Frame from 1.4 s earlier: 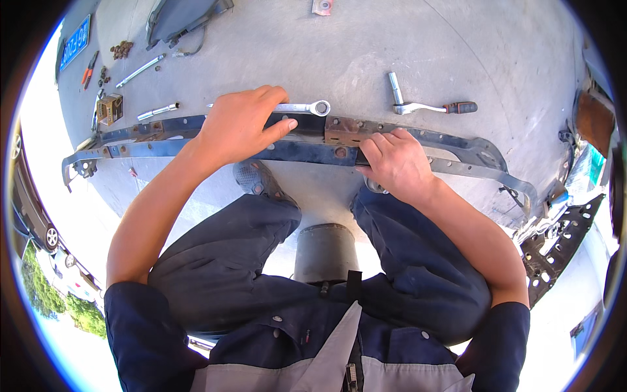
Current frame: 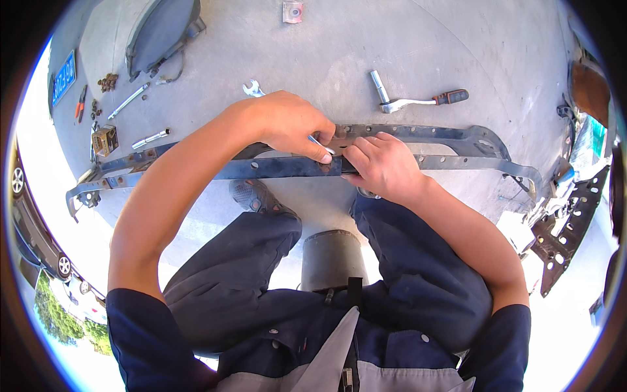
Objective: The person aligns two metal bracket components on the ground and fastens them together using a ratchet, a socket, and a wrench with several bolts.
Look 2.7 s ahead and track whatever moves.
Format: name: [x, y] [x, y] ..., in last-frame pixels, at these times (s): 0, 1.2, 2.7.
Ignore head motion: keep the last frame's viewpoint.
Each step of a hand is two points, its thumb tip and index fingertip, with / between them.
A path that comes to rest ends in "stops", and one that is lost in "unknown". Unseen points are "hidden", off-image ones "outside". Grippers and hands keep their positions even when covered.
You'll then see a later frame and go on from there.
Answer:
silver combination wrench: [293, 122] [285, 128] [275, 145]
left hand: [325, 164]/[316, 146] [314, 179]/[311, 152] [323, 177]/[315, 159]

